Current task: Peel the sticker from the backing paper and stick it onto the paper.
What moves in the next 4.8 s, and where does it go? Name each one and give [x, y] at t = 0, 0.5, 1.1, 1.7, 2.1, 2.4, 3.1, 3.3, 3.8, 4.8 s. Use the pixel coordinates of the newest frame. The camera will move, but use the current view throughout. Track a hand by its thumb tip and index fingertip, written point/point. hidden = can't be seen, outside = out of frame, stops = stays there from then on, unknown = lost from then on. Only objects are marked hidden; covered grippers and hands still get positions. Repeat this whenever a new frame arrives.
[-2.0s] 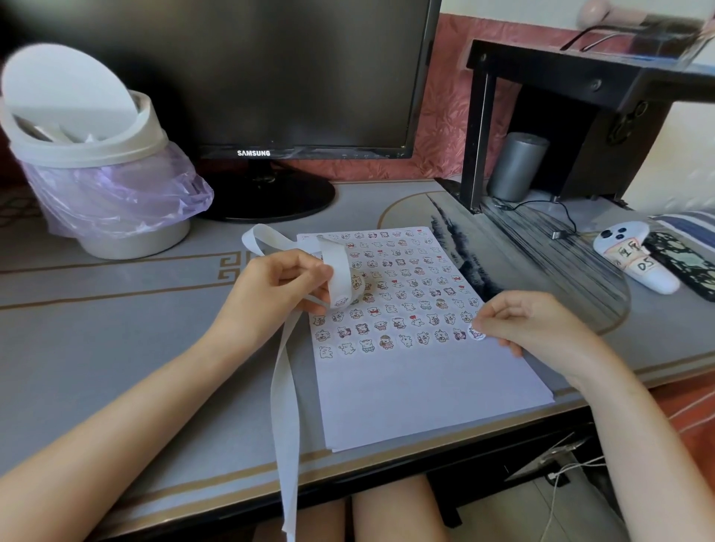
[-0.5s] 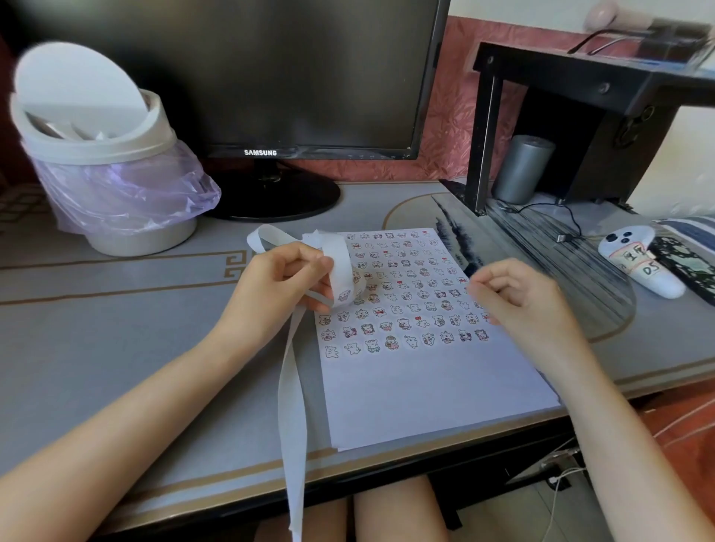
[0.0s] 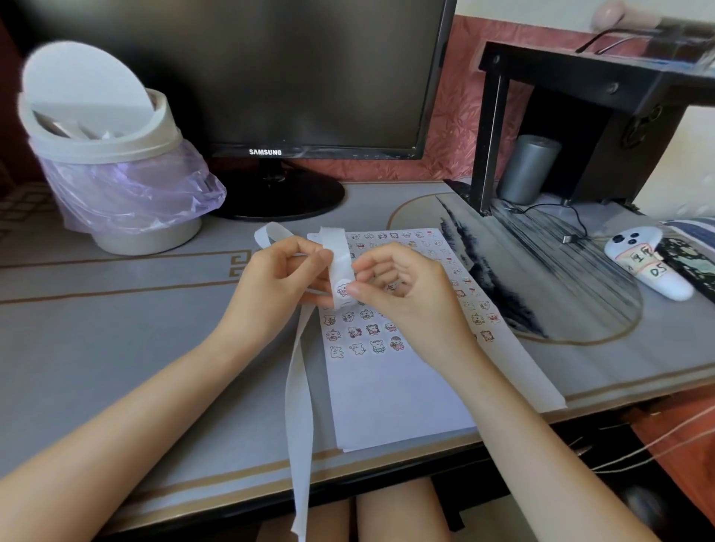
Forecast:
long white sticker backing strip: [338, 264] [343, 257] [349, 259] [352, 273] stops
small round cartoon sticker: [345, 288] [354, 286] [357, 287] [446, 294] [501, 325] [506, 328] [505, 332] stops
left hand: [328, 253]/[333, 265] [344, 265]/[350, 279] [349, 272]/[352, 282] [347, 278]/[345, 295] [349, 286]/[348, 301] stops
right hand: [343, 287]/[350, 271] [353, 286]/[357, 270] [358, 286]/[360, 280] [441, 290]/[445, 288] [497, 318]/[497, 321] [501, 323]/[501, 323] [499, 328]/[500, 326] [497, 327]/[500, 326] [493, 331]/[500, 327] [498, 298]/[501, 295]

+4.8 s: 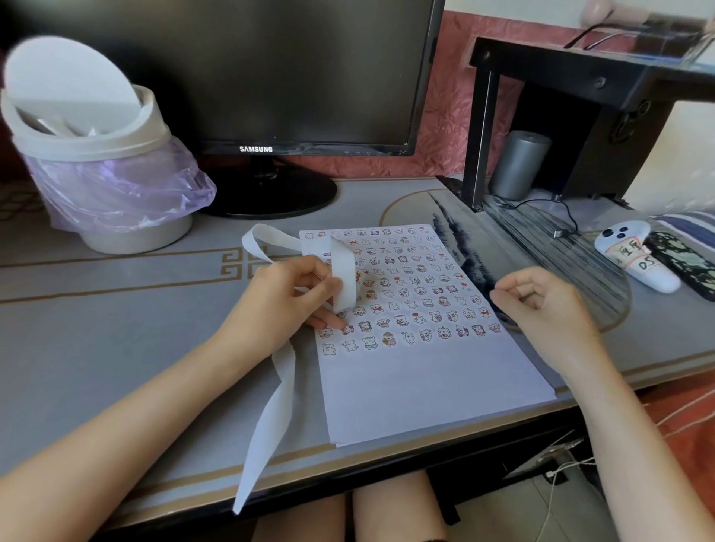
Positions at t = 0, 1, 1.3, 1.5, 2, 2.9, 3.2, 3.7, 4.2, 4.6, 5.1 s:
long white sticker backing strip: [344, 272] [332, 246] [332, 246] [332, 245] [330, 255] [333, 261] [332, 261] [332, 261] [332, 261] [331, 257] [327, 252]
small red-outlined cartoon sticker: hidden [340, 271] [340, 270] [340, 272] [348, 279] [332, 368] stops
left hand: [337, 281]/[334, 295] [334, 261]/[339, 272] [333, 260]/[341, 270] [333, 258]/[342, 267] [322, 251]/[325, 274] [322, 253]/[326, 277] [322, 254]/[326, 277] [321, 253]/[324, 276] [321, 252]/[327, 275] [318, 250]/[323, 272] [319, 244]/[323, 270]
right hand: [489, 293]/[492, 290] [344, 262]/[343, 252] [342, 266]/[341, 254] [343, 266]/[342, 258] [342, 277]/[343, 276] [328, 361]/[333, 361] [327, 360]/[335, 361] [328, 361]/[336, 364] [327, 352]/[344, 337] [335, 338]/[340, 333] [333, 280]/[333, 267]

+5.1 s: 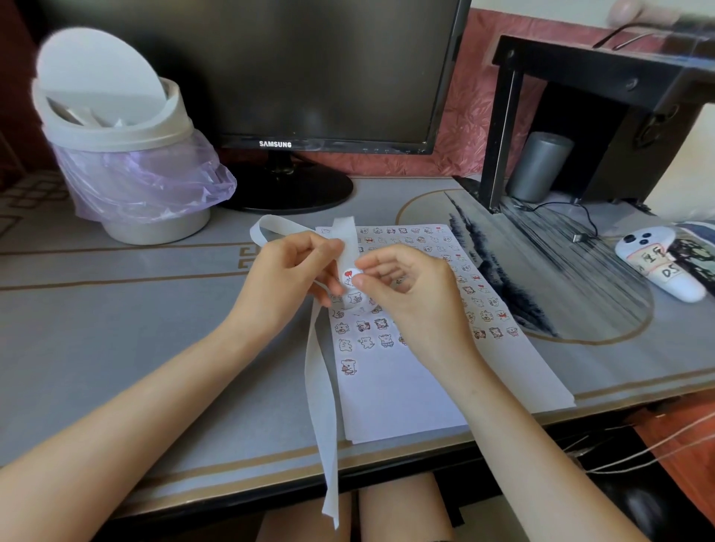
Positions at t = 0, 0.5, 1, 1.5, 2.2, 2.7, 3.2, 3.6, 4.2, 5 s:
long white sticker backing strip: [347, 249] [354, 245] [359, 252] [358, 265] [358, 265] [358, 264] [358, 264] [359, 265] [358, 265] [350, 252]
cartoon sticker with red heart: [351, 277] [361, 275] [364, 281] [373, 348] [370, 362] stops
small white cartoon animal sticker: [354, 300] [364, 295] [363, 296] [362, 297] [361, 297] [360, 295] [362, 296] [362, 297] [362, 296] [357, 281]
left hand: [339, 241]/[342, 267] [353, 257]/[359, 271] [352, 260]/[355, 277] [350, 258]/[349, 277] [349, 258]/[351, 276] [349, 257]/[350, 277] [349, 257]/[351, 277] [350, 257]/[351, 275] [347, 256]/[351, 275] [340, 242]/[344, 259]
right hand: [353, 277]/[353, 265] [364, 273]/[365, 265] [365, 281]/[366, 277] [368, 346]/[373, 341] [364, 357]/[370, 354] [366, 358]/[371, 357] [364, 357]/[373, 354] [366, 341]/[377, 335] [368, 344]/[377, 337] [359, 285]/[367, 268]

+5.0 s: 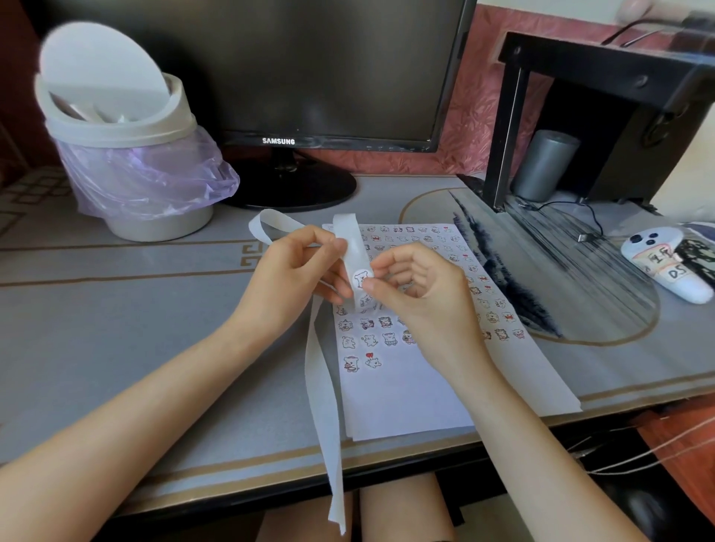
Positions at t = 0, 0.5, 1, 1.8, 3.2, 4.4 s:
long white sticker backing strip: [354, 250] [366, 244] [362, 246] [366, 258] [367, 265] [367, 266]
small white cartoon animal sticker: [361, 279] [375, 268] [374, 272] [379, 288] [395, 358] [393, 359]
left hand: [343, 240]/[347, 257] [363, 259]/[368, 272] [361, 264]/[368, 273] [362, 266]/[364, 278] stops
right hand: [362, 284]/[371, 267] [378, 266]/[379, 256] [376, 270]/[374, 261] [378, 289]/[380, 286] [386, 351]/[392, 347] [388, 343]/[397, 335]

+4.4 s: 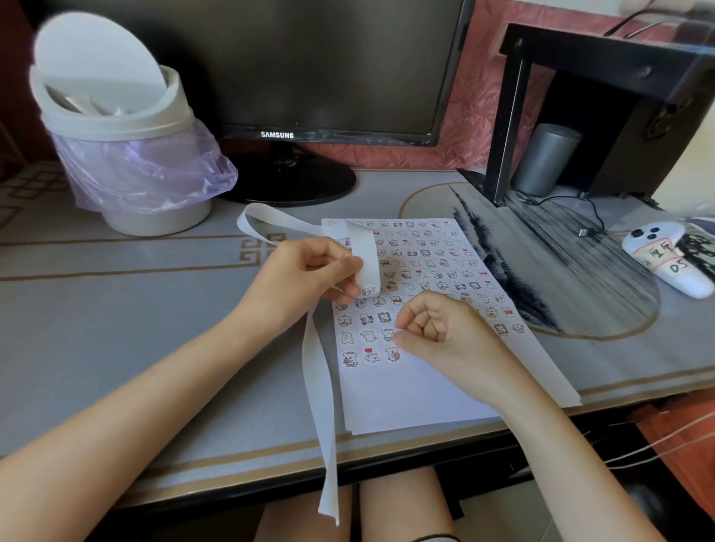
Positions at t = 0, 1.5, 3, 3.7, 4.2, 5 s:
round white cartoon animal sticker: [370, 291] [366, 281] [386, 295] [417, 328] [415, 346] [414, 350]
left hand: [359, 261]/[360, 275] [353, 245]/[352, 261] [360, 262]/[360, 281] stops
right hand: [388, 337]/[397, 330] [366, 280]/[368, 266] [388, 296]/[393, 291] [417, 325]/[421, 325] [410, 338]/[416, 337] [408, 343]/[412, 341]

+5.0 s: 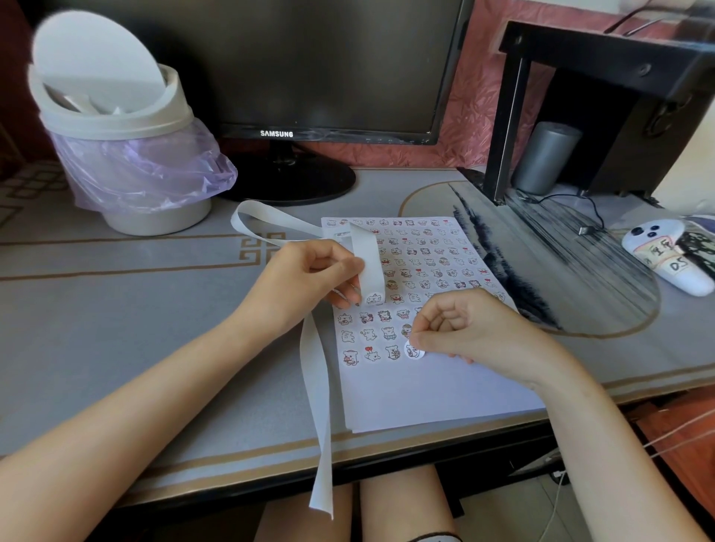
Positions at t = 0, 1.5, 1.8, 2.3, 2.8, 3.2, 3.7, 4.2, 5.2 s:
long white sticker backing strip: [369, 264] [369, 264] [368, 263] [367, 260] [358, 248] [363, 243] [359, 237] [364, 243] [367, 258]
round white cartoon animal sticker: [375, 297] [375, 299] [375, 299] [373, 293] [366, 279] [369, 271] [373, 275] [378, 277] [435, 339]
left hand: [360, 261]/[363, 279] [361, 261]/[364, 278] [361, 261]/[363, 278] [357, 257]/[360, 272] [347, 240]/[349, 257] [353, 237]/[362, 265] [366, 259]/[369, 271] [371, 264]/[367, 278] [362, 261]/[361, 279]
right hand: [408, 342]/[412, 340] [404, 334]/[414, 326] [405, 333]/[414, 329] [417, 328]/[416, 319] [372, 276]/[379, 258] [376, 271]/[376, 255] [377, 273]/[375, 264] [378, 273]/[380, 266] [429, 335]/[433, 333]

